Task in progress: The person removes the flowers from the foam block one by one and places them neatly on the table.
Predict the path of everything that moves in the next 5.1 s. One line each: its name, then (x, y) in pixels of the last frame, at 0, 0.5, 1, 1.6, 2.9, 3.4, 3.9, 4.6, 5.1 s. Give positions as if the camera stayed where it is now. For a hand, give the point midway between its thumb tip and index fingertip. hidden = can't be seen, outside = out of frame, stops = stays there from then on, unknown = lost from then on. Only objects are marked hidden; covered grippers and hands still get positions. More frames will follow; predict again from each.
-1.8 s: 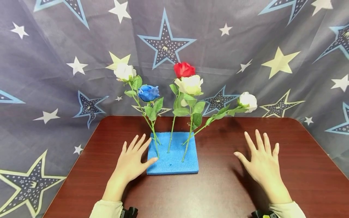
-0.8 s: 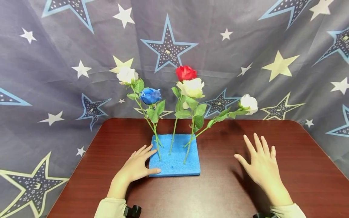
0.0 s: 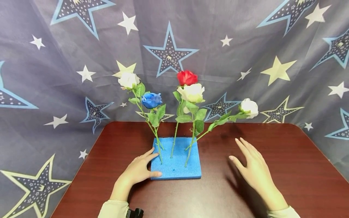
cream rose with leafy stem: (194, 117) (194, 117) (194, 117) (194, 117) (192, 118) (191, 117) (198, 115) (200, 114) (215, 120)
right hand: (228, 147) (219, 152) (204, 155) (191, 154) (184, 153) (184, 154) (186, 151) (194, 151) (207, 157)

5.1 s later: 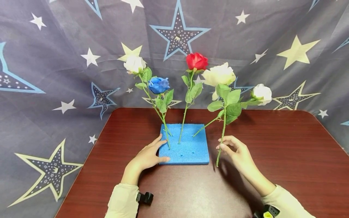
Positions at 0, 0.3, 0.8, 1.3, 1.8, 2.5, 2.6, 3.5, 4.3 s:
cream rose with leafy stem: (225, 106) (230, 112) (242, 120) (254, 127) (264, 133) (271, 145) (272, 146) (246, 137) (234, 133)
right hand: (215, 143) (225, 149) (240, 156) (252, 164) (263, 170) (274, 182) (274, 183) (251, 165) (237, 154)

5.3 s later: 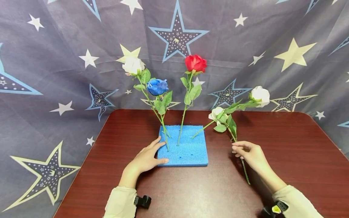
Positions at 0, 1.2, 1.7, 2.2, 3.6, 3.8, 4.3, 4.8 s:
white rose with leafy stem: (233, 108) (233, 108) (233, 105) (235, 106) (239, 106) (240, 107) (238, 109) (240, 112)
right hand: (229, 145) (200, 132) (198, 130) (197, 129) (205, 133) (208, 136) (214, 144) (227, 148)

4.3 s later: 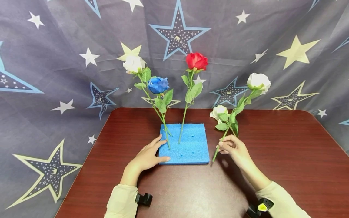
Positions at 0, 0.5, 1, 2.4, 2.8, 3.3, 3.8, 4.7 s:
white rose with leafy stem: (239, 108) (242, 110) (247, 118) (245, 133) (244, 133) stops
right hand: (215, 142) (228, 146) (243, 152) (256, 162) (255, 160) (255, 159) (250, 155) (212, 142)

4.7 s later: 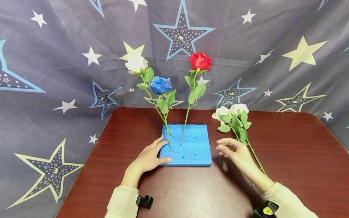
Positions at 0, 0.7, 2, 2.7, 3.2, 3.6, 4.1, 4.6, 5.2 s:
red rose with leafy stem: (191, 98) (191, 98) (191, 98) (193, 98) (195, 98) (196, 97) (199, 97) (200, 99) (199, 105)
right hand: (214, 144) (190, 136) (179, 134) (178, 134) (179, 134) (180, 133) (181, 132) (185, 136) (190, 145)

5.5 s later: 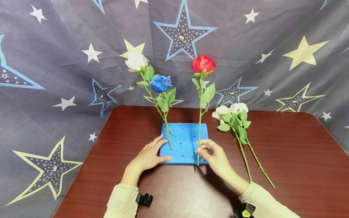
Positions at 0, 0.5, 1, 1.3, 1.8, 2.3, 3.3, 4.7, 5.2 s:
red rose with leafy stem: (201, 107) (208, 112) (220, 117) (228, 119) (236, 122) (249, 126) (265, 132) (266, 137) (266, 137)
right hand: (193, 147) (204, 152) (219, 155) (228, 157) (240, 162) (252, 165) (272, 171) (278, 170) (278, 170)

